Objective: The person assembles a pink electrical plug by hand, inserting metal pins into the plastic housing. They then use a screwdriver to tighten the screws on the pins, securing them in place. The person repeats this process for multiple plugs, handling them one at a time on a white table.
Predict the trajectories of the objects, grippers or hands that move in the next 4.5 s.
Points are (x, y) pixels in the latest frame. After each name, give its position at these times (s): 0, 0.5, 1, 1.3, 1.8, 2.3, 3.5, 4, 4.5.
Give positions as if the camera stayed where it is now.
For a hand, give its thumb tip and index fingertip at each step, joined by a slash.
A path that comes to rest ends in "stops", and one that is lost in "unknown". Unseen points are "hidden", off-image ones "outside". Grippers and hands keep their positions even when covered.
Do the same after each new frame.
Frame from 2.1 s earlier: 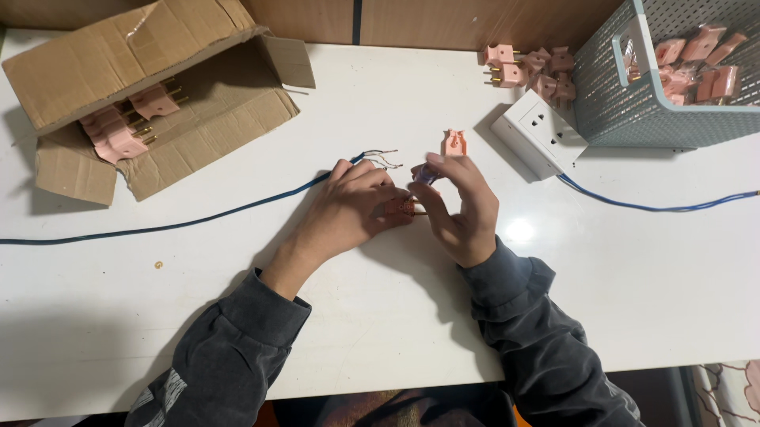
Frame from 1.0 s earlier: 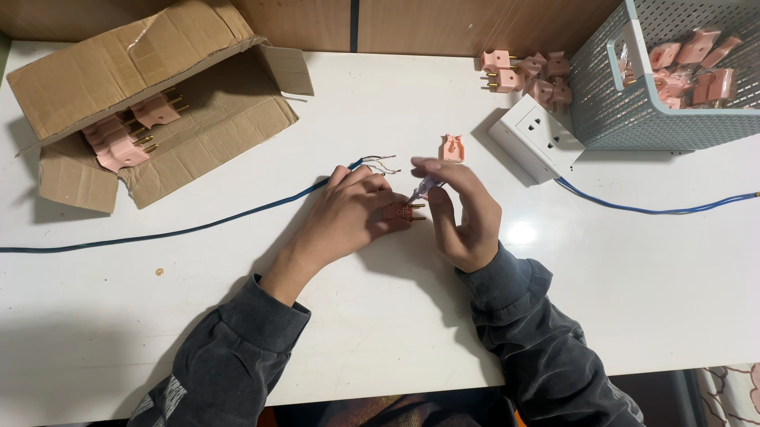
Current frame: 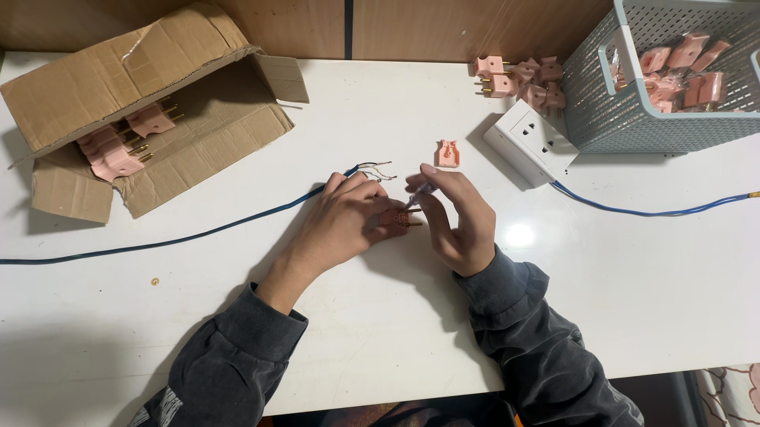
right hand: (424, 197)/(423, 167) (423, 203)/(428, 169) (421, 199)/(436, 168) (417, 201)/(432, 171) (431, 197)/(428, 165) (431, 202)/(429, 166) (434, 201)/(443, 164) (437, 204)/(438, 179) (424, 210)/(425, 189)

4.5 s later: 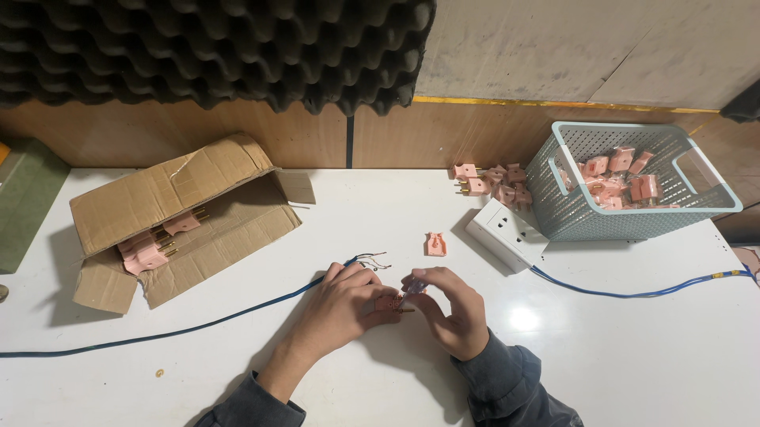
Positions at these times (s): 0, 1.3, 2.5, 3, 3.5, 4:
clear-handled tester screwdriver: (414, 287) (412, 291) (412, 289) (417, 288) (447, 263) (430, 277)
left hand: (399, 317)/(395, 303) (392, 312)/(390, 308) (395, 317)/(394, 296) (393, 318)/(391, 295) (393, 313)/(395, 284) (392, 309)/(389, 309)
right hand: (415, 293)/(414, 274) (426, 295)/(410, 273) (410, 295)/(404, 275) (416, 290)/(415, 271) (433, 281)/(413, 277) (415, 306)/(414, 302)

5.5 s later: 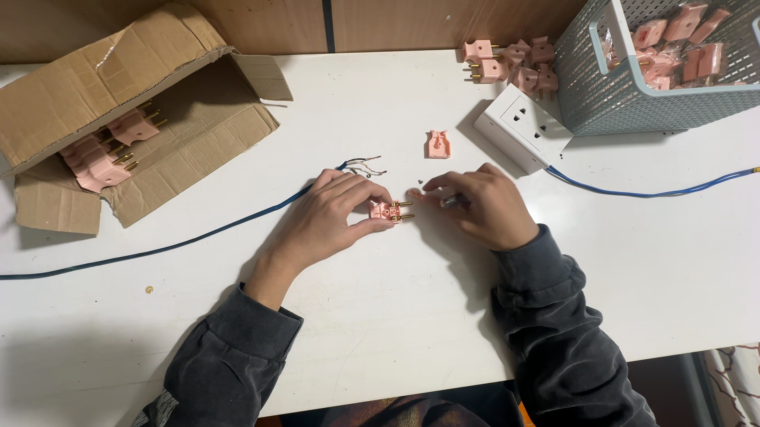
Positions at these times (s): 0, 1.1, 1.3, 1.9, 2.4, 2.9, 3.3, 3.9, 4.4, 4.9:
clear-handled tester screwdriver: (452, 200) (446, 215) (446, 216) (446, 205) (445, 205) (439, 206) (422, 215) (432, 191) (455, 177) (446, 179)
small pink pin-retaining plate: (413, 195) (398, 200) (400, 204) (394, 195) (405, 188) (404, 192) (393, 211) stops
left hand: (391, 224)/(386, 203) (396, 205)/(406, 191) (395, 206)/(405, 185) (397, 203)/(395, 175) (398, 198)/(400, 174) (395, 199)/(391, 164) (386, 227)/(391, 183) (387, 229)/(388, 184) (393, 222)/(390, 202) (396, 224)/(391, 207)
right hand: (440, 201)/(429, 187) (410, 209)/(410, 204) (405, 215)/(406, 200) (411, 202)/(414, 188) (414, 192)/(416, 183) (404, 204)/(407, 179) (400, 223)/(398, 203) (414, 207)/(407, 172) (451, 188)/(462, 141) (430, 182)/(431, 173)

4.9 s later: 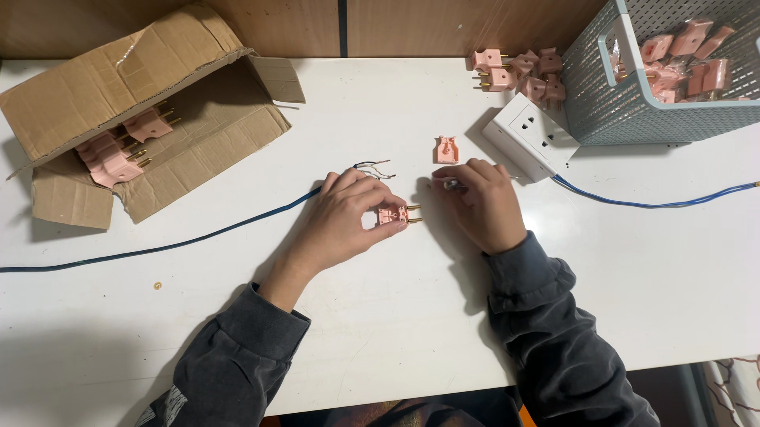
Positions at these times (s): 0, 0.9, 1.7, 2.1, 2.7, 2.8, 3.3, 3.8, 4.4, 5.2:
clear-handled tester screwdriver: (454, 184) (443, 181) (443, 207) (443, 207) (434, 210) (435, 209) (432, 209) (432, 207) (435, 204) (450, 194)
left hand: (405, 226)/(400, 210) (391, 192)/(391, 180) (405, 202)/(403, 207) (402, 225)/(400, 186) (399, 227)/(403, 194) stops
right hand: (438, 186)/(439, 178) (434, 184)/(432, 178) (413, 206)/(411, 201) (418, 203)/(421, 200) (413, 214)/(413, 209) (413, 216)/(413, 209) (415, 214)/(414, 210) (417, 216)/(414, 210) (411, 211)/(414, 205) (453, 194)/(446, 189)

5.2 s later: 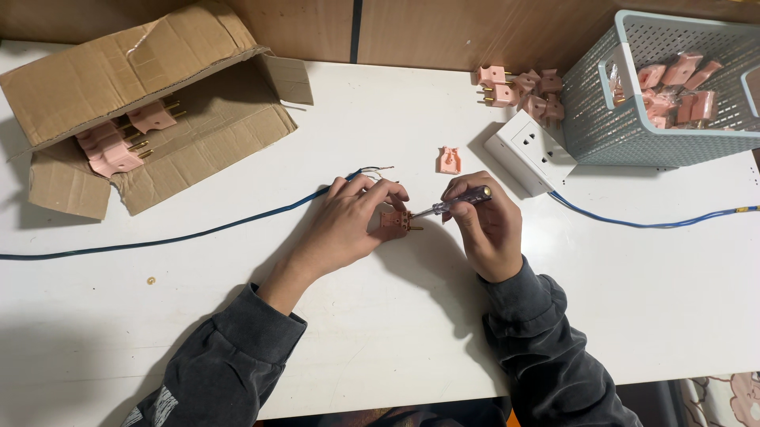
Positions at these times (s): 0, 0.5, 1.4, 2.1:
clear-handled tester screwdriver: (455, 203) (449, 202) (429, 203) (423, 203)
right hand: (458, 203)/(450, 198) (442, 206)/(450, 179) (447, 198)/(429, 182) (427, 198)/(424, 176)

